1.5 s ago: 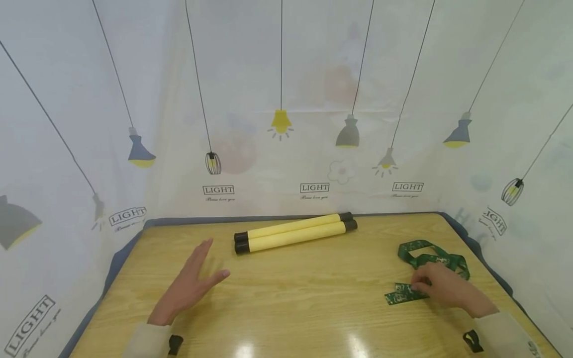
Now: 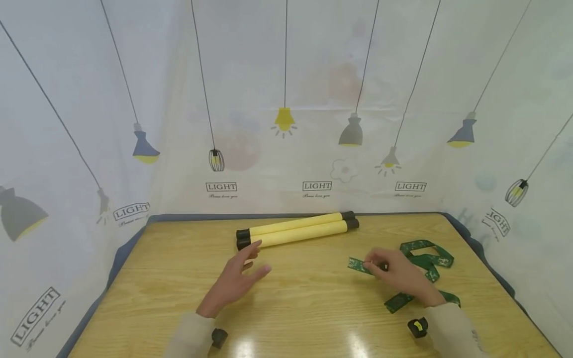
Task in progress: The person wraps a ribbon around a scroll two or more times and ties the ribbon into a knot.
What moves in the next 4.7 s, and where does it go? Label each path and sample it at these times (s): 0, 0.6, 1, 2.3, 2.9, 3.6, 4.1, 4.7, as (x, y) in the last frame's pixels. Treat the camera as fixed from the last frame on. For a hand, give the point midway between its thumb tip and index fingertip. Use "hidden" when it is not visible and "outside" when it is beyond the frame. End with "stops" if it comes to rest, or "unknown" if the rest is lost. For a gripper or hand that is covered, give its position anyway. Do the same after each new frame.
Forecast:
green patterned ribbon: (424, 265) (420, 269) (406, 285) (394, 282) (370, 279) (350, 277) (353, 271) (353, 266)
left hand: (267, 249) (294, 256) (307, 258) (295, 270) (274, 265) (257, 257) (243, 256) (231, 255)
right hand: (361, 262) (334, 261) (321, 264) (323, 282) (336, 278) (349, 277) (356, 271) (366, 266)

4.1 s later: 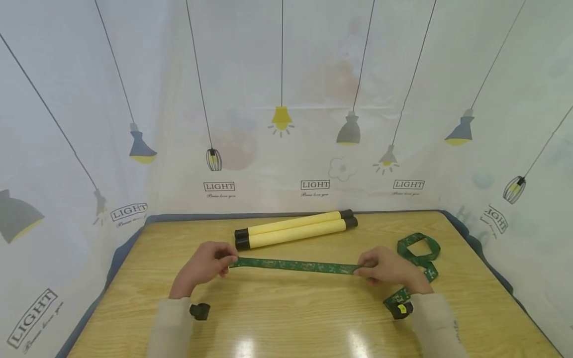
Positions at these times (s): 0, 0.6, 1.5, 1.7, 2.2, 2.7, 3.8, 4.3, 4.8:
left hand: (241, 255) (229, 255) (209, 271) (208, 274) (206, 274) (217, 253) (294, 223) (306, 223) (306, 230)
right hand: (354, 270) (365, 264) (376, 267) (375, 268) stops

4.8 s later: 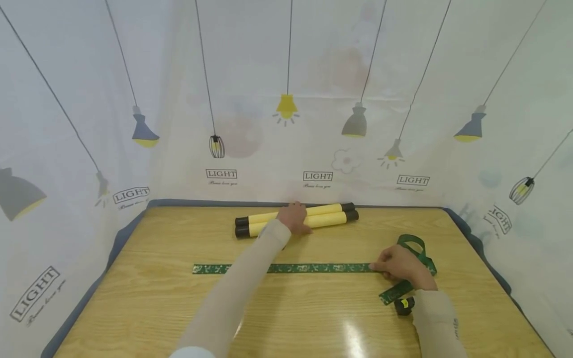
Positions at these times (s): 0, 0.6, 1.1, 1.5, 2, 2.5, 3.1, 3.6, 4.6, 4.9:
yellow scroll with dark end caps: (297, 220) (294, 219) (291, 225) (285, 236) (288, 257) (292, 268) stops
left hand: (306, 222) (305, 224) (301, 227) (295, 231) (298, 246) (301, 254) (303, 259) (297, 255) (258, 259) (255, 266)

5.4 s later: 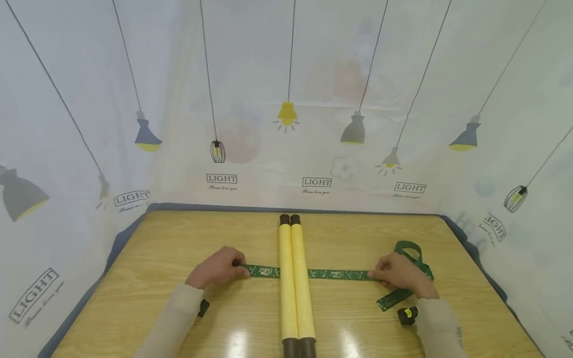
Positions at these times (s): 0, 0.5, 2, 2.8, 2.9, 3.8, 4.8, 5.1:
green patterned ribbon: (340, 274) (330, 278) (317, 279) (312, 278) stops
left hand: (250, 269) (236, 264) (169, 259) (137, 262) (134, 264) (159, 249) (230, 268) (236, 270)
right hand: (369, 272) (378, 276) (428, 269) (449, 254) (450, 254) (438, 248) (380, 267) (382, 274)

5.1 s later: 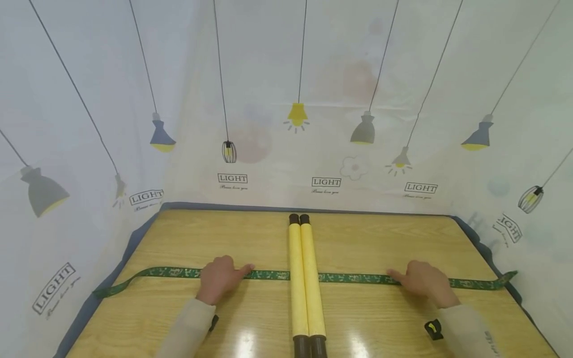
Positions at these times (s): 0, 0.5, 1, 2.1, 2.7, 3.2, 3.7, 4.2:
green patterned ribbon: (321, 277) (320, 277) (321, 277) (321, 276) (323, 276) (323, 273) (304, 241) (304, 246)
left hand: (247, 268) (251, 269) (254, 262) (275, 234) (290, 227) (299, 228) (305, 231) (302, 236)
right hand: (392, 274) (385, 272) (376, 264) (350, 231) (330, 230) (317, 237) (304, 240) (310, 238)

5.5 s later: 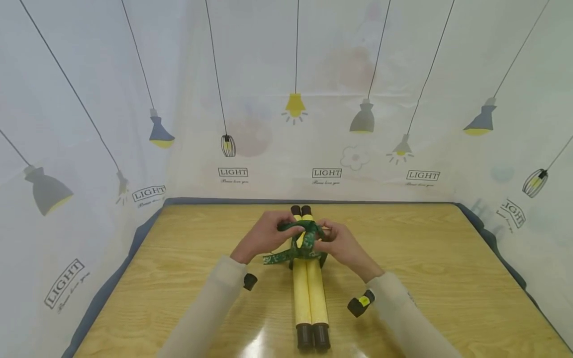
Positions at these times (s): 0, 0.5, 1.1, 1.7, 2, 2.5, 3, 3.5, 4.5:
green patterned ribbon: (305, 243) (304, 242) (311, 232) (305, 228) (305, 229) (308, 235) (308, 253) stops
left hand: (299, 230) (292, 231) (279, 231) (251, 227) (242, 226) (226, 228) (207, 236) (200, 243) (195, 256)
right hand: (310, 235) (319, 221) (348, 206) (365, 205) (378, 206) (405, 214) (426, 232) (426, 238) (428, 246)

